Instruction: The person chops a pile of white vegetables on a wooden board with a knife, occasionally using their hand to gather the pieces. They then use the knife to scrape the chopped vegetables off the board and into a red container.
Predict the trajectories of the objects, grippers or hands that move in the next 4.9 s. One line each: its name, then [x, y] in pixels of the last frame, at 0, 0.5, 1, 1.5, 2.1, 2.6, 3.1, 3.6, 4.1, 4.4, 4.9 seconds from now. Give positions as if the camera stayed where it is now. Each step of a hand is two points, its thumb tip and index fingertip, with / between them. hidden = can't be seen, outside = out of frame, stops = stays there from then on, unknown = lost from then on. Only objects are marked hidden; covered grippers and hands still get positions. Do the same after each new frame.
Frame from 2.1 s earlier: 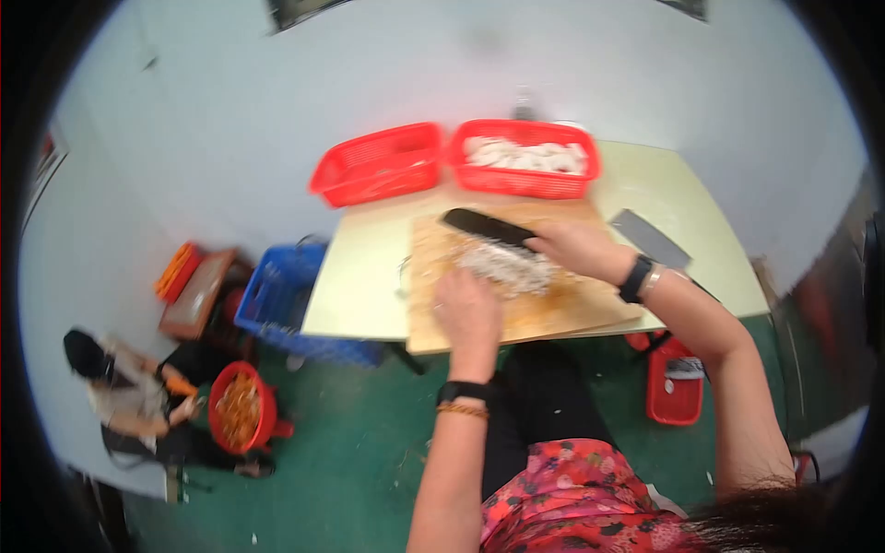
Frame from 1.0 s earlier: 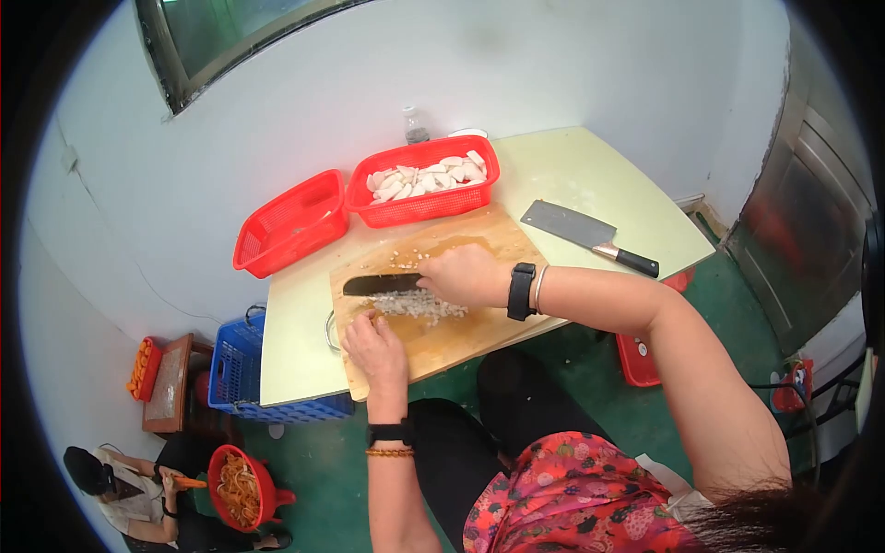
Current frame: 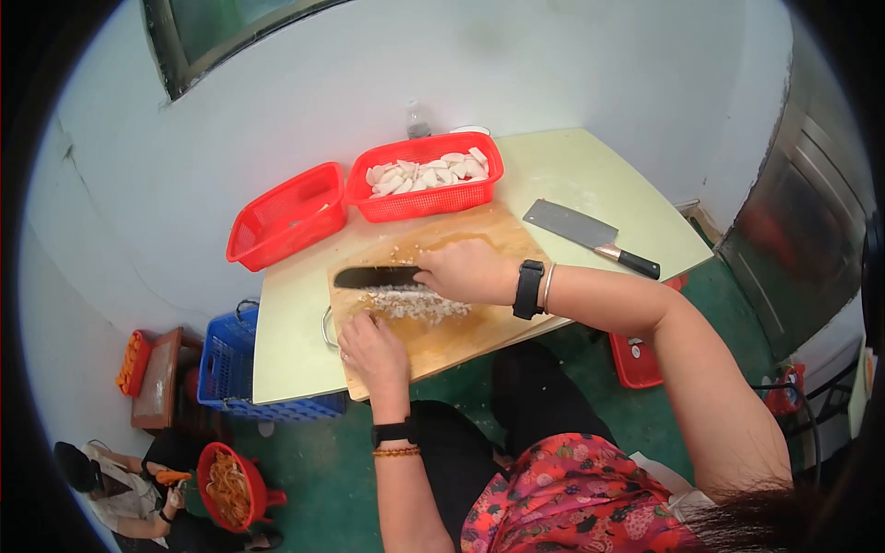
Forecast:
black kitchen knife: [384, 276] [387, 282] [391, 265] [394, 267] [398, 264] [403, 256] [398, 263] [396, 264] [397, 265] [396, 267] [404, 307]
left hand: [381, 322]/[369, 315] [381, 321]/[371, 315] [381, 324]/[368, 317] [373, 324]/[363, 323] [375, 329]/[357, 319] [378, 323]/[355, 315] [382, 315]/[353, 307] [379, 312]/[343, 319] [400, 294]/[376, 301] [386, 282]/[383, 278] [329, 329]/[326, 322]
right hand: [421, 278]/[436, 273] [425, 283]/[440, 278] [431, 272]/[442, 267] [432, 268]/[450, 259] [433, 259]/[431, 248] [441, 252]/[437, 240] [434, 258]/[426, 245] [433, 262]/[434, 253] [434, 270]/[446, 267] [437, 274]/[445, 267] [450, 304]/[466, 299]

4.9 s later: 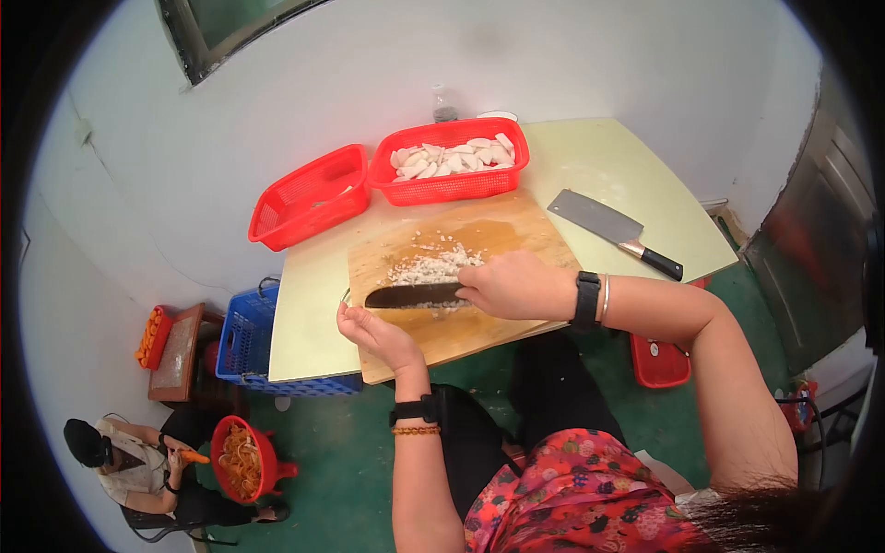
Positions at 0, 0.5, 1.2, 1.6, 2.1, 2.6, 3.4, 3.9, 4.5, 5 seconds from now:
black kitchen knife: [420, 294] [417, 263] [420, 256] [426, 249] [418, 256] [405, 249] [420, 251] [429, 242] [436, 235] [417, 240]
left hand: [346, 313]/[344, 304] [349, 311]/[345, 302] [363, 300]/[357, 294] [367, 296]/[363, 292] stops
right hand: [466, 294]/[483, 289] [465, 269]/[478, 262] [460, 259]/[476, 254] [462, 250]/[477, 248] [456, 256]/[470, 252] [450, 256]/[462, 253] [456, 252]/[467, 250] [467, 248]/[480, 245] [470, 242]/[483, 239] [458, 246]/[471, 243]

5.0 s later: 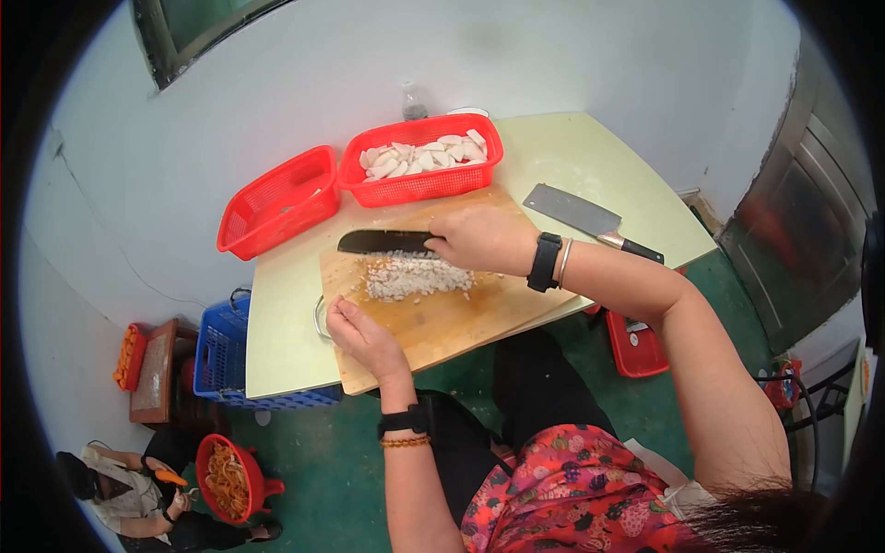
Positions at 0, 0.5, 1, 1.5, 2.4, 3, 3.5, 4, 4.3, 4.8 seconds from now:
black kitchen knife: [391, 241] [389, 266] [388, 278] [383, 254] [411, 291] [401, 251] [396, 243] [408, 243] [409, 246] [399, 257]
left hand: [345, 303]/[342, 300] [342, 303]/[339, 298] [344, 303]/[340, 298] [343, 305]/[341, 300] [330, 316]/[335, 305] [336, 309]/[340, 302] stops
right hand: [434, 246]/[448, 242] [431, 264]/[443, 259] [432, 274]/[443, 270] [428, 260]/[441, 256] [459, 290]/[477, 284] [444, 253]/[460, 248] [440, 247]/[453, 244] [445, 241]/[460, 237] [447, 246]/[460, 242] [440, 258]/[454, 255]

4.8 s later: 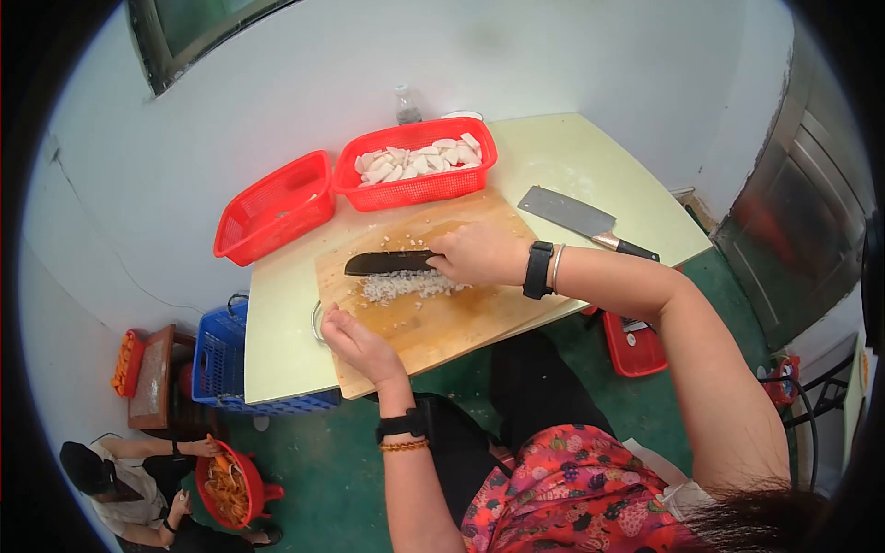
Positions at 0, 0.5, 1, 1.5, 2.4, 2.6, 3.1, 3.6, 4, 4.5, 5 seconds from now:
black kitchen knife: [396, 261] [383, 261] [389, 265] [393, 265] [402, 248] [402, 238] [414, 234] [430, 217] [405, 227] [376, 239] [396, 259]
right hand: [436, 262]/[450, 258] [429, 263]/[444, 258] [429, 262]/[445, 258] [434, 264]/[445, 259] [438, 249]/[452, 247] [444, 242]/[454, 239] [454, 237]/[464, 233] [466, 221]/[476, 219] [446, 229]/[458, 226] [416, 235]/[426, 230] [443, 249]/[457, 240]

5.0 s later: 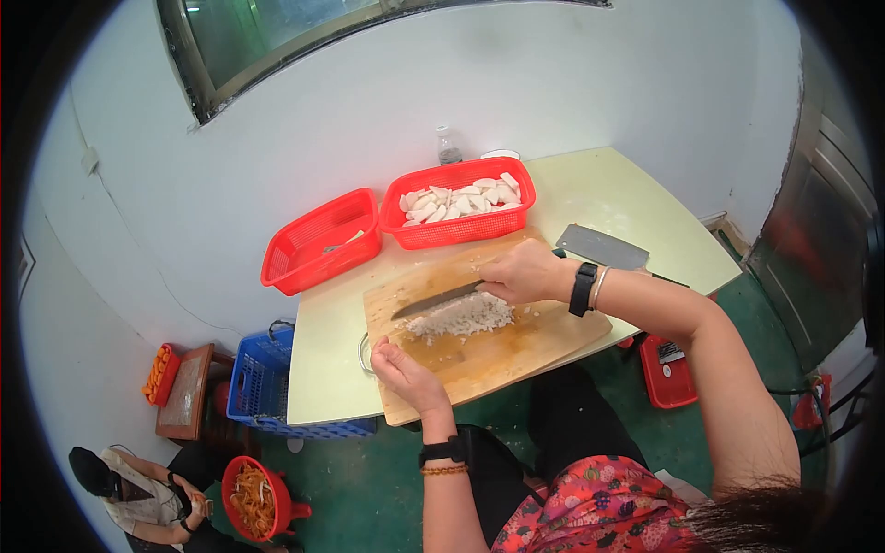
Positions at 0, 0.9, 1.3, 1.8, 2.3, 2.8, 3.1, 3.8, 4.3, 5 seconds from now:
black kitchen knife: [442, 297] [517, 246] [495, 268] [501, 262] [558, 289] [485, 297] [447, 294] [464, 290] [466, 285] [474, 286]
pile of chopped white vegetables: [462, 317] [463, 316] [463, 316] [463, 316] [463, 316] [461, 313] [454, 316] [439, 325] stops
left hand: [384, 348]/[387, 341] [383, 347]/[390, 340] [385, 346]/[389, 339] [387, 346]/[392, 340] [386, 345]/[390, 340] [388, 344]/[389, 338] [392, 343]/[390, 337] [501, 342]/[487, 308] [495, 340]/[485, 309] [472, 317]/[460, 290]
right hand: [487, 288]/[499, 279] [544, 252]/[555, 257] [532, 276]/[545, 273] [533, 269]/[545, 279] [576, 303]/[582, 314] [503, 317]/[509, 326] [472, 317]/[480, 320] [497, 297]/[493, 315] [504, 301]/[497, 317] [507, 304]/[498, 321]

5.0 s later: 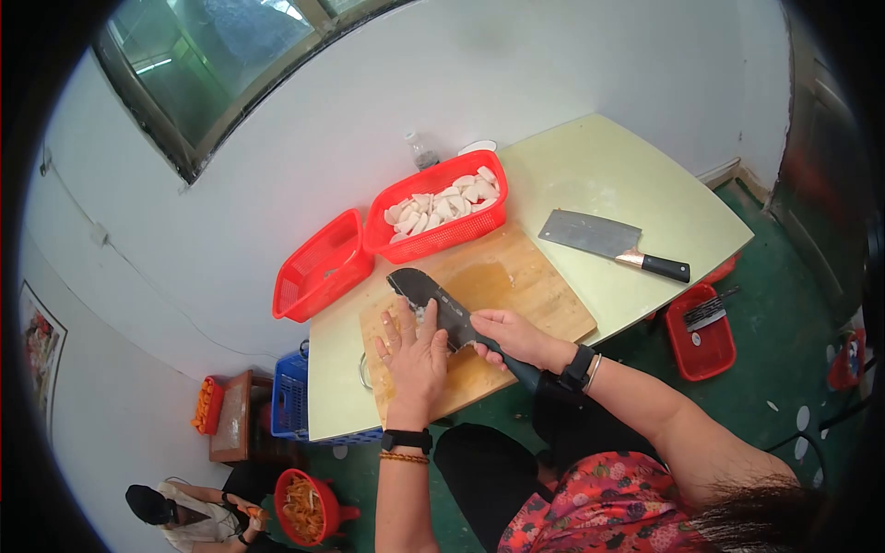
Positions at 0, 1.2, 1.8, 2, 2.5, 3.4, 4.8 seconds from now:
black kitchen knife: [438, 304] [433, 317] [440, 304] [444, 295] [460, 278] [424, 302] [402, 327]
left hand: [443, 333]/[432, 307] [342, 314]/[390, 285] [369, 318]/[426, 295] [378, 322]/[435, 303] [384, 324]/[414, 317] [400, 355]/[393, 345] [408, 355]/[399, 350]
right hand: [473, 318]/[468, 334] [477, 321]/[472, 339] [479, 312]/[471, 331] [481, 308]/[473, 325] [488, 297]/[481, 311] [468, 320]/[461, 302] [444, 337]/[431, 321]

